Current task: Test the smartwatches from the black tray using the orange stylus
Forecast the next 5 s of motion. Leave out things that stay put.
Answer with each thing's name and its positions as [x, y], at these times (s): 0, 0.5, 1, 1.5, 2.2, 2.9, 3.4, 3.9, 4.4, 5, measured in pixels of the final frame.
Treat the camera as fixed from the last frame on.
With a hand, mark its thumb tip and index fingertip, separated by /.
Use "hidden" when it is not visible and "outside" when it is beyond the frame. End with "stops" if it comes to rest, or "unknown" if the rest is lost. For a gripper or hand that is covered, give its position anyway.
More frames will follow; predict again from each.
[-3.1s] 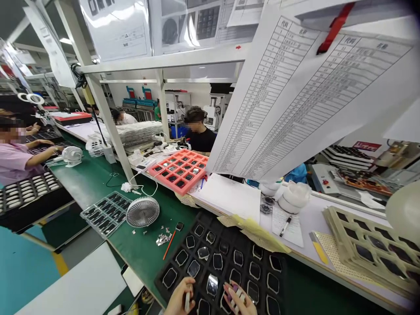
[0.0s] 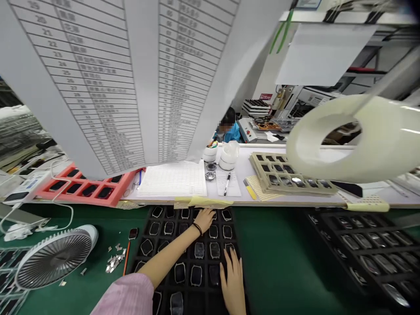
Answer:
stack of smartwatches: hidden [224, 214] [229, 218] [232, 229] [218, 226] [216, 249] [165, 269] [146, 270] [134, 263] [131, 261]
left hand: [213, 219]/[216, 214] [225, 218]/[225, 209] [234, 222]/[233, 215] [238, 234]/[237, 229] [222, 233]/[221, 227] [215, 261]/[218, 241] [165, 288]/[171, 259] [125, 262]/[123, 260] [131, 258]/[128, 255] [121, 263]/[130, 265]
right hand: [220, 265]/[223, 248] [221, 272]/[219, 256] [226, 272]/[224, 257] [229, 273]/[227, 258] [228, 274]/[226, 260] [221, 261]/[219, 248] [158, 278]/[160, 265] [147, 258]/[143, 257] [136, 250]/[132, 251] [134, 252]/[133, 246]

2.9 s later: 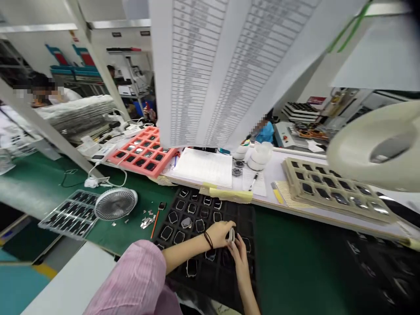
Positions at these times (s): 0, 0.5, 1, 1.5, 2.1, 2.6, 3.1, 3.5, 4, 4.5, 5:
stack of smartwatches: [232, 234] [187, 234] [173, 230] [165, 222] [165, 218] [161, 226] [164, 232] [173, 227] [169, 223] [167, 222] [167, 220]
left hand: [229, 243]/[235, 228] [184, 249]/[192, 229] [154, 224]/[153, 222] [158, 222]/[156, 220] [157, 218]/[162, 222] [154, 230]/[160, 233] [160, 233]/[164, 237] [148, 222]/[145, 221] [149, 220]/[148, 218] [157, 218]/[163, 220] [159, 220]/[165, 214]
right hand: [235, 245]/[234, 236] [181, 238]/[183, 231] [174, 221]/[171, 220] [168, 213]/[164, 213] [168, 212]/[166, 209] [163, 220]/[160, 216] [167, 223]/[162, 221] [175, 218]/[172, 217] [172, 215]/[168, 214] [170, 214]/[168, 211] [170, 214]/[170, 210]

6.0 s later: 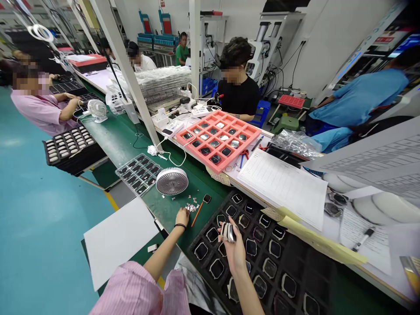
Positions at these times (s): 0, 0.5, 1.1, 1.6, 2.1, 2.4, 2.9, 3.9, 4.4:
stack of smartwatches: [229, 233] [229, 234] [228, 243] [228, 250] [219, 256] [223, 251] [229, 243] [240, 236] [243, 237]
left hand: [193, 210]/[191, 207] [225, 234]/[225, 233] [228, 245]/[228, 247] [227, 254]/[226, 253] [219, 259]/[215, 242] [197, 210]/[196, 207] [201, 208]/[202, 209] [235, 230]/[237, 226] [236, 239]/[239, 227]
right hand: [234, 225]/[229, 217] [232, 223]/[225, 223] [229, 229]/[223, 234] [228, 234]/[220, 241] [219, 244]/[212, 248] [224, 239]/[215, 236] [233, 233]/[224, 226] [242, 235]/[241, 222] [247, 237]/[247, 225]

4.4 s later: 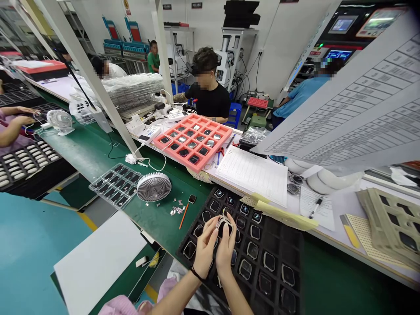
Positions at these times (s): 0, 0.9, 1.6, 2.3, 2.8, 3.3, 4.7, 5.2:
stack of smartwatches: [223, 227] [222, 238] [223, 252] [232, 254] hidden hidden [306, 257] hidden
left hand: [217, 229]/[220, 218] [216, 244]/[227, 227] [229, 268]/[230, 241] [213, 240]/[217, 233] [212, 245]/[215, 243] [210, 240]/[215, 238] [297, 261]/[310, 248] [282, 230]/[292, 223]
right hand: [227, 226]/[227, 215] [216, 237]/[222, 221] [220, 253]/[218, 243] [228, 248]/[226, 243] unknown

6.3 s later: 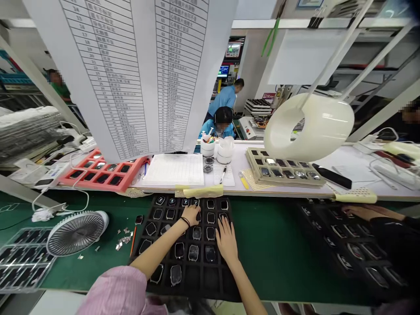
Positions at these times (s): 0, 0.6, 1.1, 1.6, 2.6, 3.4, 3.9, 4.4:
stack of smartwatches: [198, 215] [183, 213] [185, 213] [171, 215] [158, 213] [195, 243] [199, 240] [196, 243]
left hand: [202, 217]/[200, 211] [184, 219]/[189, 210] [189, 216]/[189, 211] [176, 216]/[176, 212] [164, 213]/[164, 208] [200, 252]/[202, 235] [182, 233]/[182, 228] [178, 234]/[179, 229]
right hand: [215, 230]/[217, 219] [215, 232]/[217, 221] [215, 232]/[218, 221] [215, 233]/[217, 222] [216, 234]/[217, 223] [192, 243]/[191, 236] [194, 237]/[192, 234] [190, 240]/[191, 237]

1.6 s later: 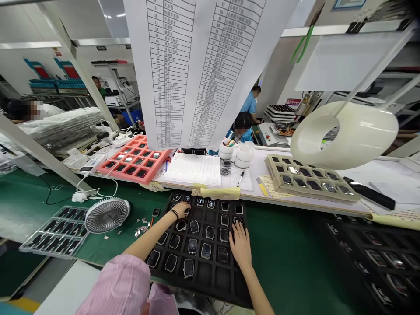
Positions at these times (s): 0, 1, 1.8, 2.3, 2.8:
stack of smartwatches: [186, 210] [175, 207] [211, 238] [214, 237] [210, 239]
left hand: [191, 212]/[191, 208] [181, 207]/[181, 203] [215, 248]/[218, 232] [198, 227]/[198, 222] [193, 228]/[194, 224]
right hand: [229, 233]/[231, 223] [229, 235]/[231, 225] [208, 237]/[207, 231] [210, 232]/[207, 230] [205, 235]/[205, 233]

